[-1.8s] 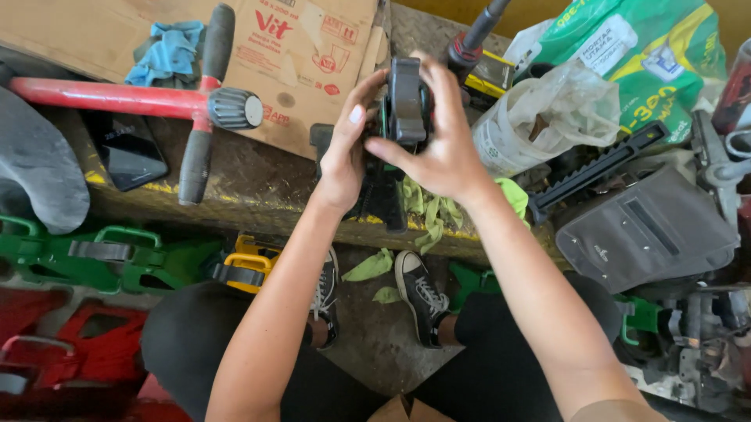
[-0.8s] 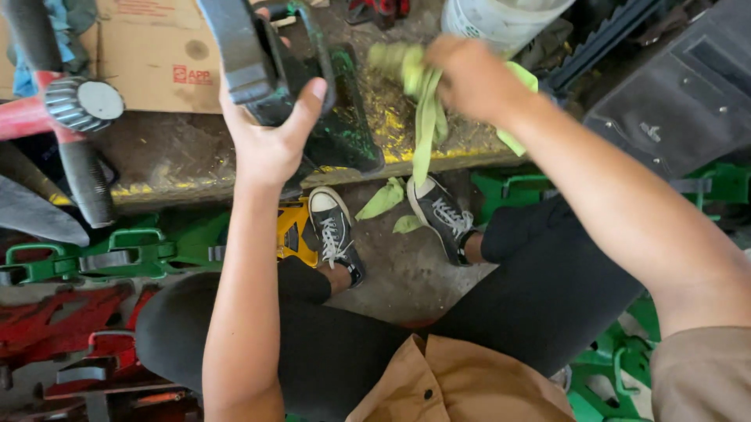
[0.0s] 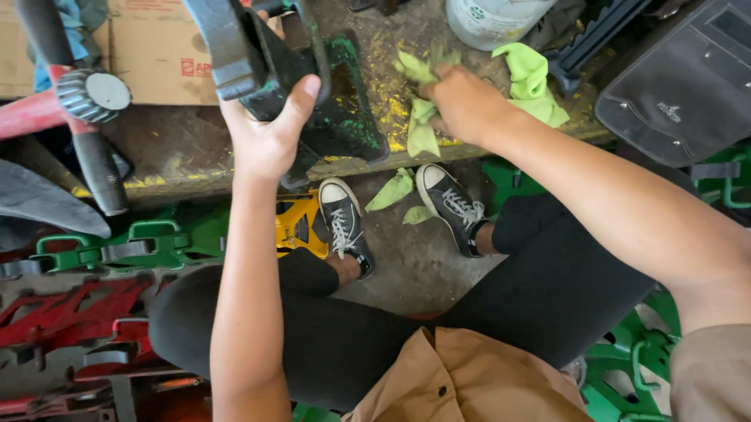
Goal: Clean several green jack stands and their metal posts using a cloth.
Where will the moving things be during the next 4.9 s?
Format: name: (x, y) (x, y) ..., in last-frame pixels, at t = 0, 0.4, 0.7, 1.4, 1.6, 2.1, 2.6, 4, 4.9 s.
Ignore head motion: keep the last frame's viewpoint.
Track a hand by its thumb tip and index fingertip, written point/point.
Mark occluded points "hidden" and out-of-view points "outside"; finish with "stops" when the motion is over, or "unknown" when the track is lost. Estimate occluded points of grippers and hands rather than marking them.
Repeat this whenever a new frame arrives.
dark green-black jack stand: (299, 94) (294, 91) (292, 91) (281, 92) (274, 84) (283, 93) (283, 114) (314, 129) (321, 181)
dirty yellow-green cloth: (422, 100) (313, 6) (273, 14) (295, 48) (290, 65) (293, 64) (264, 76) (358, 171) (514, 152)
left hand: (314, 88)/(258, 31) (305, 97)/(272, 56) (312, 102)/(265, 52) (305, 103)/(280, 71) (292, 103)/(243, 36) (304, 98)/(275, 72) (306, 108)/(273, 67) (331, 150)/(272, 88) (340, 197)/(289, 136)
right hand: (437, 126)/(421, 94) (329, 15)/outside (274, 22)/(271, 25) (333, 89)/(326, 94) (315, 108)/(307, 95) (325, 75)/(325, 23) (316, 82)/(299, 60) (387, 210)/(361, 174) (446, 135)/(436, 117)

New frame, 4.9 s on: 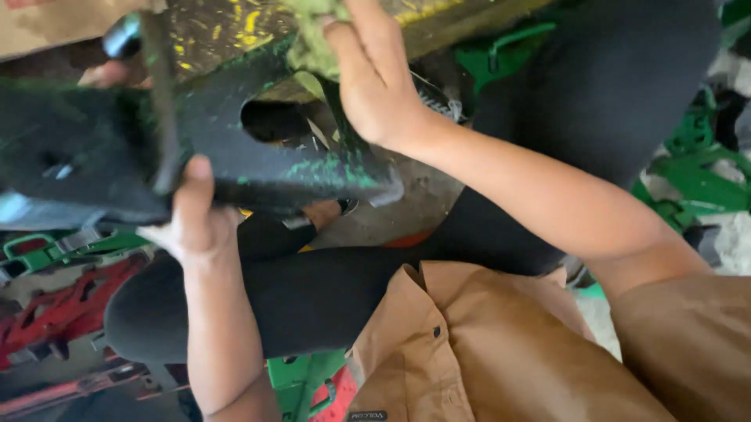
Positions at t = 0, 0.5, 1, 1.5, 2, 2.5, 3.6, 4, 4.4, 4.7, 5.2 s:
dark green-black jack stand: (176, 147) (383, 178) (593, 209) outside (733, 225) outside outside (648, 147) (614, 138) (609, 136) (598, 115)
dirty yellow-green cloth: (315, 35) (492, 327) outside outside outside outside outside (696, 138) (655, 131) (646, 127) (655, 129)
right hand: (329, 25)/outside (494, 351)/(489, 317) outside outside outside outside outside (678, 137)/(719, 127) (641, 130)/(664, 123) (637, 128)/(660, 121) (642, 133)/(668, 123)

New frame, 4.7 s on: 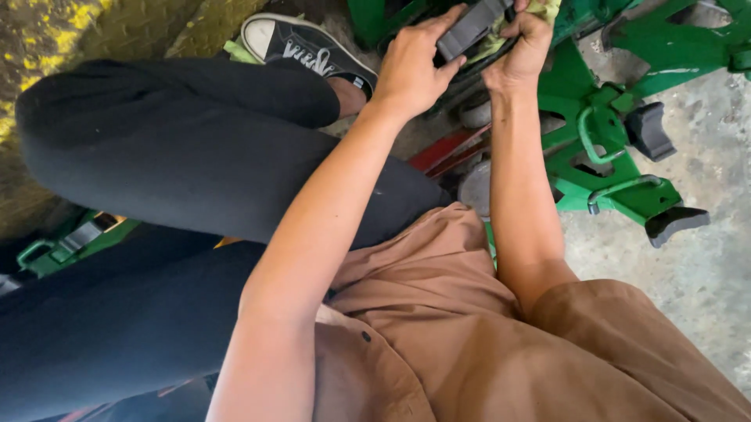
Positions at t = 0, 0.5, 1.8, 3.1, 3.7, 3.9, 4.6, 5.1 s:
dark green-black jack stand: (469, 49) (454, 30) (458, 48) (459, 56) (462, 64) (469, 89) stops
dirty yellow-green cloth: (516, 21) (527, 20) (538, 20) (522, 132) (486, 157) (487, 160) (580, 223) (549, 208)
left hand: (465, 57)/(464, 0) (468, 60)/(467, 6) (471, 77)/(463, 59) (485, 96)/(471, 53) (475, 116)/(471, 79) (458, 121)/(458, 77) unknown
right hand: (508, 25)/(527, 9) (514, 29)/(538, 7) (538, 18)/(526, 11) (513, 128)/(526, 126) (477, 157)/(493, 147) (476, 164)/(492, 154) (565, 209)/(578, 222) (569, 180)/(558, 180)

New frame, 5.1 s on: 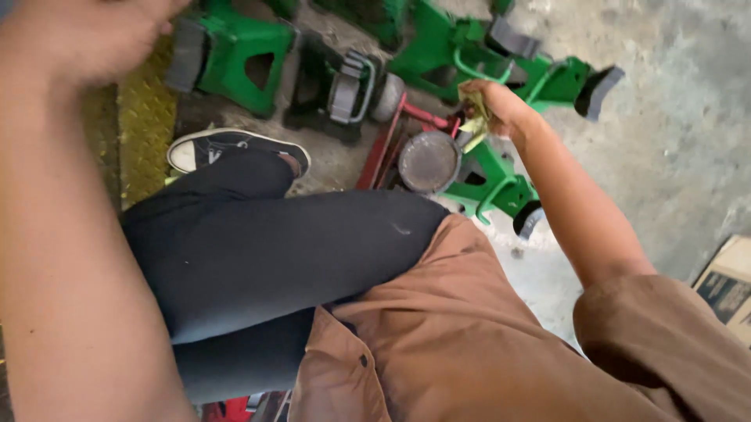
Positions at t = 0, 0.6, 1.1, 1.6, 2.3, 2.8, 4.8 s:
dirty yellow-green cloth: (474, 117) (459, 94) (460, 82) (472, 71) (472, 75) (471, 79) outside
left hand: outside/(165, 17) outside (176, 9)/(145, 13) (175, 19)/(148, 34) (165, 27)/(126, 22) (165, 25)/(128, 27) (100, 11)/outside
right hand: (469, 82)/(462, 89) (466, 60)/(462, 65) (463, 47)/(458, 53) (499, 41)/(483, 46) (496, 37)/(482, 45) (488, 49)/(466, 55) outside

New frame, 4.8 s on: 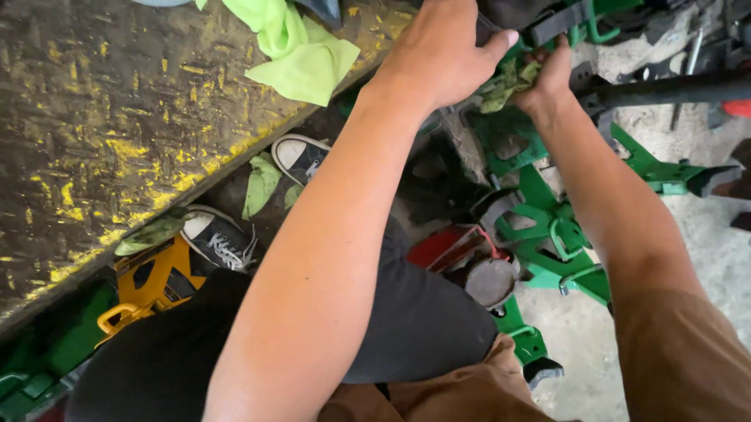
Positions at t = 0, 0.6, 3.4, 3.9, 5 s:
dirty yellow-green cloth: (510, 84) (520, 91) hidden (600, 38) (605, 6)
bright green jack stand: (516, 49) (523, 62) (617, 73) (587, 18) outside
left hand: (508, 31)/outside (527, 35)/outside (501, 31)/(471, 31) (548, 22)/(500, 23) outside
right hand: (563, 24)/(531, 36) (543, 61)/(528, 61) unknown

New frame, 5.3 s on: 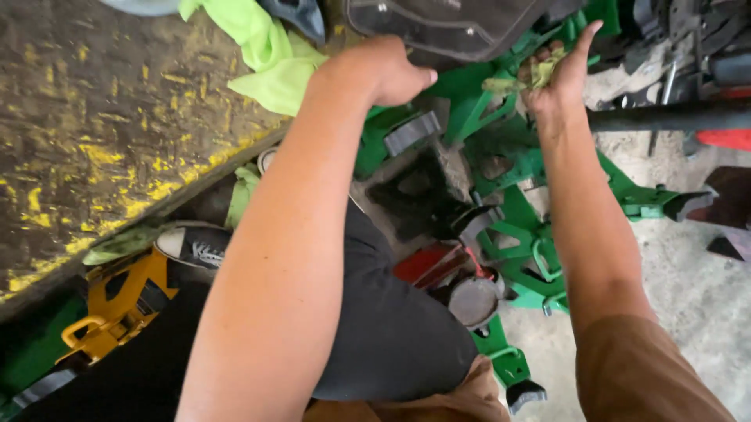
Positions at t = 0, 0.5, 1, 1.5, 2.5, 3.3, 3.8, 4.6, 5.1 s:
dirty yellow-green cloth: (530, 75) (551, 81) (580, 105) (577, 107) (528, 43) hidden hidden (48, 173) (97, 58)
bright green jack stand: (499, 76) (504, 86) (524, 84) (516, 88) (468, 69) hidden hidden outside outside
left hand: (433, 74)/(395, 66) (428, 75)/(395, 63) (413, 70)/(379, 51) (406, 64)/(376, 54) (405, 65)/(377, 51) (406, 28)/(380, 35) (315, 79)/(303, 43) outside outside
right hand: (607, 22)/(562, 48) (627, 13)/(575, 50) (659, 26)/(607, 84) (654, 39)/(606, 85) outside/(557, 12) unknown

